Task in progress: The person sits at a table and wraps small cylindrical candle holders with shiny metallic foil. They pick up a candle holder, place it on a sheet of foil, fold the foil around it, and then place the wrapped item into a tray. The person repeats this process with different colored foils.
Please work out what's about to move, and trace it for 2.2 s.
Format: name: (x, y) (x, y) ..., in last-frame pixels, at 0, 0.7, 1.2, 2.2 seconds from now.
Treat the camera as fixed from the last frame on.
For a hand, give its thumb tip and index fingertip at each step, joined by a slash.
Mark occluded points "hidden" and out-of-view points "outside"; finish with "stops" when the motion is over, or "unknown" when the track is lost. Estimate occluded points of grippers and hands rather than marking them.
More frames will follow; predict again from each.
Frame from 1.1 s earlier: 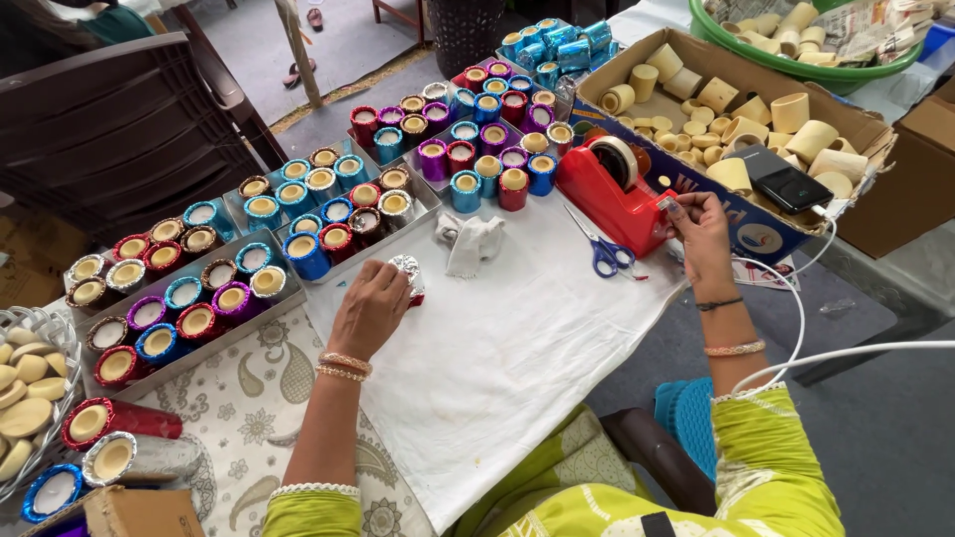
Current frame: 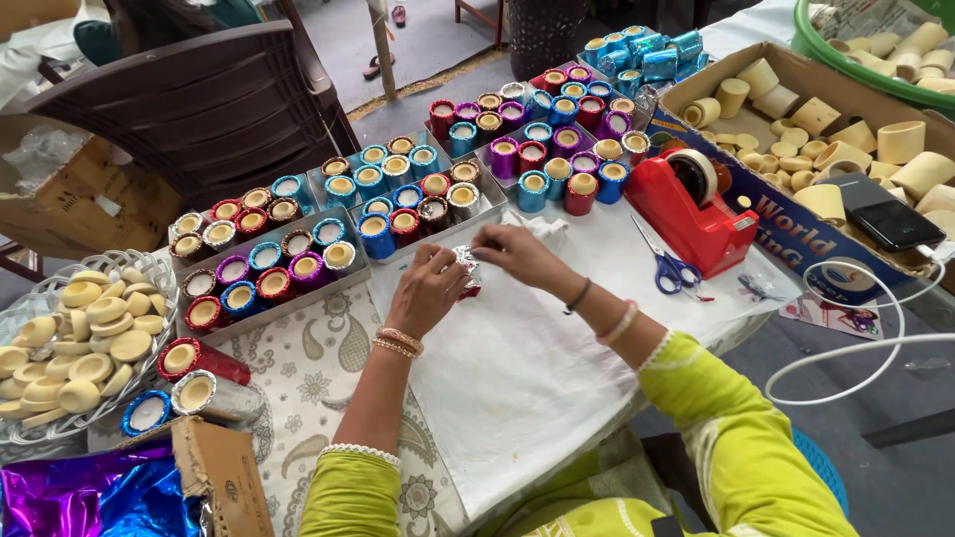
left hand: (467, 279)/(464, 269) (467, 280)/(462, 274) (467, 281)/(459, 263) (450, 273)/(442, 257)
right hand: (474, 252)/(476, 247) (460, 259)/(461, 255) (457, 264)/(461, 252) (475, 252)/(464, 245)

